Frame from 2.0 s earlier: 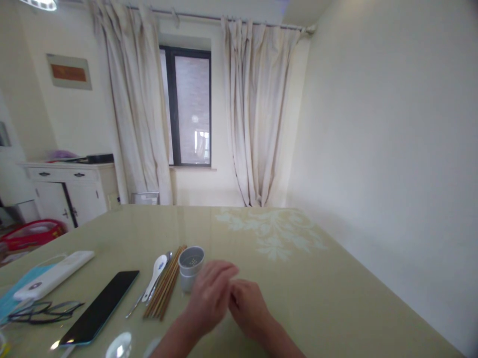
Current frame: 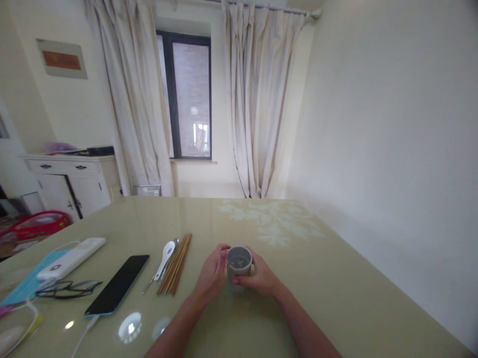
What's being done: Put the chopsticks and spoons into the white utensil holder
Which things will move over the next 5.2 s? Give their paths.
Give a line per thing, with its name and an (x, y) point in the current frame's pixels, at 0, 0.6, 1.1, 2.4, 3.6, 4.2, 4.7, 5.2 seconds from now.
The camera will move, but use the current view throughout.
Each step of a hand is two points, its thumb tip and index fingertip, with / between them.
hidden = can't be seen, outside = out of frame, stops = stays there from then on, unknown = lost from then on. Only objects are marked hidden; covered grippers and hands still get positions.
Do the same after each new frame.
white utensil holder: (239, 268) (247, 275) (245, 281) (244, 280) (253, 290) stops
wooden chopstick: hidden hidden (203, 257) (279, 240) (252, 258) stops
wooden chopstick: hidden hidden hidden hidden hidden hidden (191, 257) (243, 251)
left hand: (225, 248)/(232, 251) (186, 254)/(185, 259) (198, 257)/(200, 262) (249, 281)/(243, 251) (249, 292)/(257, 269) (184, 255)/(183, 259) (190, 256)/(191, 263) (237, 261)/(242, 261)
right hand: (232, 285)/(233, 254) (245, 302)/(237, 268) (252, 306)/(239, 270) (289, 230)/(284, 234) (250, 248)/(252, 253) (261, 239)/(252, 247) (265, 237)/(253, 248) (242, 251)/(239, 256)

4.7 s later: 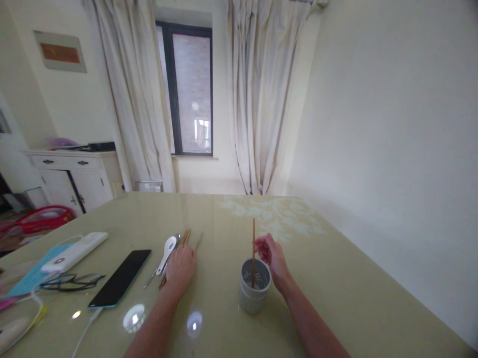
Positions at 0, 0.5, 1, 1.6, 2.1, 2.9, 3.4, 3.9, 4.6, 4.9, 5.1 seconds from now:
wooden chopstick: (193, 253) (245, 247) (294, 234) (258, 252) (257, 255) hidden hidden hidden hidden hidden hidden
wooden chopstick: hidden hidden hidden (190, 255) (212, 236) (252, 255) (251, 254) hidden hidden hidden hidden
wooden chopstick: hidden hidden hidden hidden hidden hidden hidden (201, 255) (267, 246) (287, 239) (272, 246)
left hand: (191, 252)/(193, 258) (239, 257)/(243, 257) (182, 248)/(182, 246) (188, 251)/(189, 257) (210, 226)/(210, 223) (255, 250)/(252, 254) (203, 240)/(204, 241) (197, 254)/(199, 257) (240, 262)/(250, 255) (203, 241)/(206, 241) (181, 251)/(185, 248)
right hand: (267, 233)/(254, 244) (243, 247)/(241, 252) (305, 226)/(300, 226) (257, 243)/(258, 248) (254, 249)/(258, 254) (252, 250)/(254, 256) (255, 247)/(256, 260) (268, 232)/(256, 251) (264, 247)/(256, 248) (299, 228)/(292, 235) (277, 232)/(272, 237)

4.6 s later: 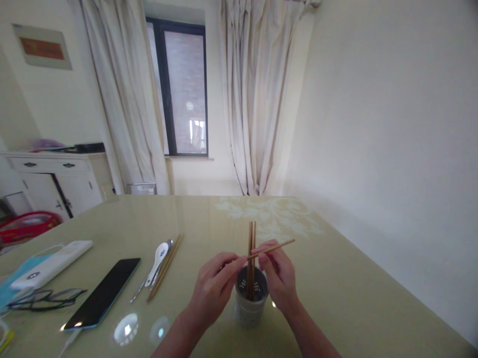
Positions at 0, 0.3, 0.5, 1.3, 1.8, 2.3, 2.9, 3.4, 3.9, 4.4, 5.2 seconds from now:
wooden chopstick: (265, 251) (286, 242) (270, 250) (256, 259) (255, 260) hidden hidden hidden hidden hidden hidden
wooden chopstick: hidden hidden hidden (187, 257) (206, 233) (246, 258) hidden hidden hidden hidden hidden
wooden chopstick: hidden hidden hidden hidden hidden (163, 268) (167, 264) (195, 253) (258, 264) (267, 255) (255, 259)
left hand: (236, 269)/(247, 260) (197, 246)/(201, 246) (174, 257)/(178, 254) (186, 254)/(189, 254) (200, 230)/(198, 229) (246, 256)/(244, 257) (180, 250)/(181, 250) (193, 253)/(196, 253) (242, 278)/(253, 267) (241, 271)/(243, 252) (169, 264)/(173, 264)
right hand: (262, 252)/(253, 253) (298, 230)/(291, 238) (275, 235)/(270, 240) (253, 247)/(257, 260) (264, 239)/(255, 257) (264, 240)/(255, 258) (269, 237)/(257, 259) (281, 235)/(261, 249) (260, 266)/(253, 262) (269, 240)/(269, 246) (254, 255)/(261, 267)

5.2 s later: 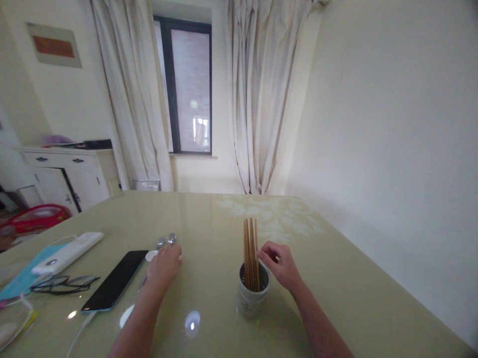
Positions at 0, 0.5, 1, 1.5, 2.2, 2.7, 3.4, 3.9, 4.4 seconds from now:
white ceramic spoon: (158, 257) (204, 230) (267, 256) (252, 269) stops
metal spoon: (171, 242) (171, 242) (171, 242) (171, 242) (171, 248) (193, 240) (282, 240) (282, 249) (271, 256)
slim metal spoon: (150, 266) (150, 266) (150, 266) (150, 266) (150, 266) (150, 266) (150, 266) (158, 265) (161, 265)
left hand: (174, 258)/(178, 257) (208, 249)/(218, 240) (256, 302)/(267, 291) (239, 266)/(243, 258) (190, 243)/(190, 241) (188, 241)/(191, 243) (204, 240)/(208, 236) unknown
right hand: (257, 251)/(263, 262) (280, 239)/(271, 252) (268, 240)/(268, 237) (250, 257)/(250, 261) (259, 253)/(257, 257) (263, 248)/(261, 257) (306, 232)/(300, 232) (301, 236)/(293, 229) (281, 243)/(276, 231)

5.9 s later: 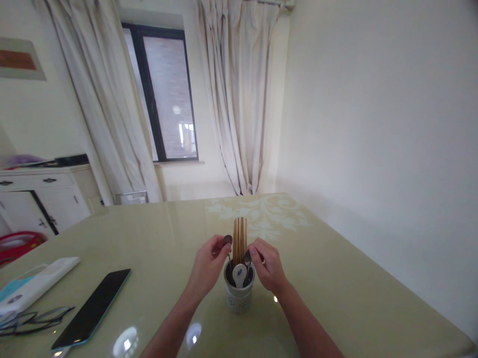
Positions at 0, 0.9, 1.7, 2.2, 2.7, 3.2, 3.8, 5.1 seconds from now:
white utensil holder: (239, 287) (239, 279) (256, 247) (281, 233) stops
white ceramic spoon: (240, 275) (240, 275) (256, 237) (282, 224) stops
metal spoon: (247, 262) (250, 254) (266, 229) (292, 220) stops
slim metal spoon: (229, 256) (229, 249) (250, 221) (280, 211) stops
bundle of wooden chopsticks: (240, 246) (240, 246) (258, 217) (288, 208) stops
left hand: (232, 243)/(230, 246) (242, 292)/(239, 261) (232, 267)/(227, 269) (224, 257)/(226, 275) (224, 257)/(209, 275) (231, 264)/(214, 282) (238, 282)/(249, 290) (220, 261)/(215, 280)
right hand: (251, 247)/(247, 259) (241, 302)/(230, 265) (252, 253)/(256, 235) (276, 233)/(284, 227) (281, 227)/(295, 222) (228, 265)/(234, 280) (221, 323)/(212, 315) (278, 224)/(300, 225)

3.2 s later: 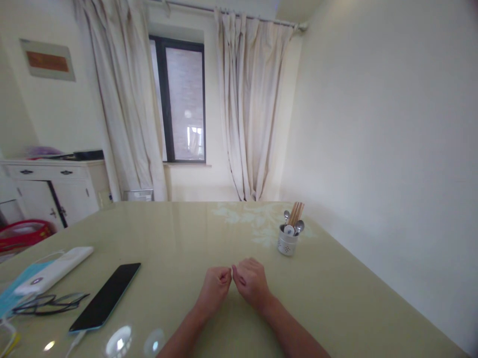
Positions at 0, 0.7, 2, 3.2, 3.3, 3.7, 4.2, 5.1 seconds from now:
white utensil holder: (287, 241) (287, 241) (287, 241) (224, 287) stops
white ceramic spoon: (289, 232) (289, 232) (289, 232) (219, 277) (219, 279) (229, 273) stops
metal spoon: (299, 229) (299, 229) (299, 229) (220, 259) (221, 259) (230, 260) stops
slim metal spoon: (286, 218) (286, 218) (286, 218) (208, 257) (208, 258) (222, 251) stops
bundle of wooden chopsticks: (295, 216) (295, 216) (295, 216) (216, 247) (216, 249) (225, 249) (230, 249) (215, 217)
left hand: (237, 267)/(220, 283) (245, 284)/(254, 294) (226, 264)/(220, 281) (200, 236)/(217, 238) (207, 234)/(219, 232) (230, 236)/(231, 237) (240, 241)/(237, 242) (210, 196)/(210, 195)
right hand: (234, 268)/(239, 283) (223, 326)/(214, 317) (283, 232)/(305, 235) (221, 311)/(221, 272) (221, 315)/(221, 273) (220, 317)/(219, 270) (221, 317)/(218, 269) (222, 316)/(220, 274)

